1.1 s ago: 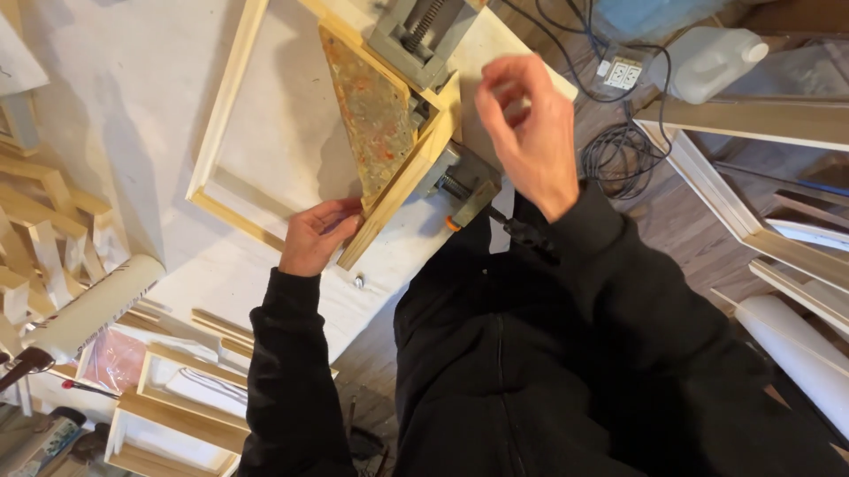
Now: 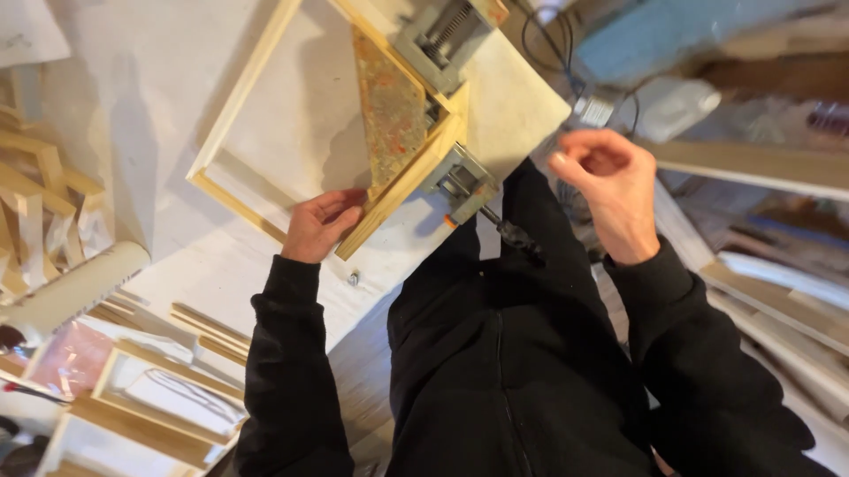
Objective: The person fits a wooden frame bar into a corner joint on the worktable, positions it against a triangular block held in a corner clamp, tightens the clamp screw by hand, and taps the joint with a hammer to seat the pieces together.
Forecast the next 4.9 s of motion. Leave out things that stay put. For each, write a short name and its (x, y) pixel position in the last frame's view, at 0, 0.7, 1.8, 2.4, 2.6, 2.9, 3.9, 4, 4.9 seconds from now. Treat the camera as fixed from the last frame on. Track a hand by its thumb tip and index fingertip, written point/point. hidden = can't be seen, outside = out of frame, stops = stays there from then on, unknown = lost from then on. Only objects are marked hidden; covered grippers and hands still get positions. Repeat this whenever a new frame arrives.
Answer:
small stack of metal V-nails: (353, 278) (353, 278) (353, 278) (363, 295) (380, 301) (409, 332) (430, 376) (429, 378) (348, 320)
black clamp screw handle: (519, 240) (507, 281) (518, 249) (517, 248) (517, 248) (517, 248) (517, 248) (517, 248) hidden
black clamp screw handle: hidden (545, 9) (528, 13) (491, 51) (424, 133) stops
left hand: (356, 212)/(360, 193) (505, 284)/(500, 271) (527, 239)/(530, 244) (372, 299)/(351, 303) (378, 308)/(370, 309) (408, 348)/(400, 333) (429, 375)/(432, 360) (431, 377)/(432, 363) (357, 317)/(342, 321)
right hand: (554, 164)/(564, 141) outside (533, 37)/(547, 13) (495, 66)/(491, 56) (436, 248)/(415, 243) (408, 353)/(378, 356) (436, 372)/(416, 375) (439, 373)/(419, 376) (392, 361)/(403, 360)

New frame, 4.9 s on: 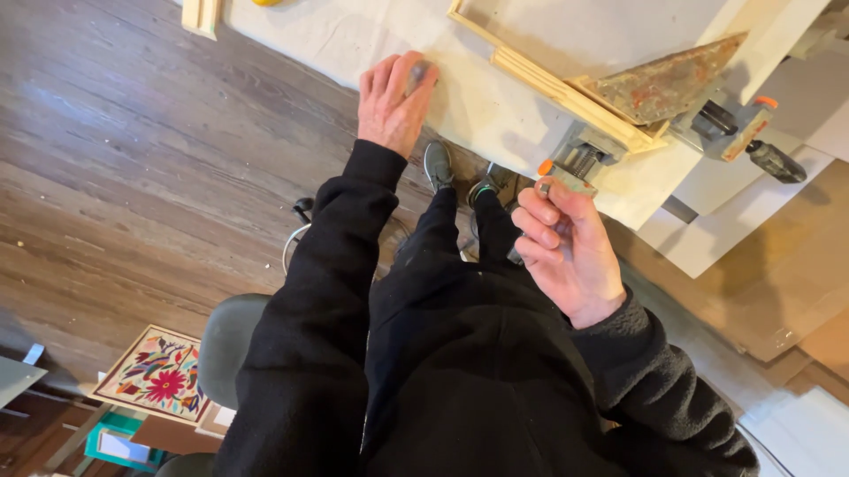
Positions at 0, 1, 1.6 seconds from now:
small stack of metal V-nails: (419, 72) (433, 84) (433, 84)
single metal V-nail: (544, 188) (534, 201) (514, 219)
left hand: (432, 87)/(431, 66) (524, 214)/(527, 197) (505, 237)/(504, 215)
right hand: (558, 188)/(556, 201) (547, 204)/(556, 226) (522, 226)/(522, 226)

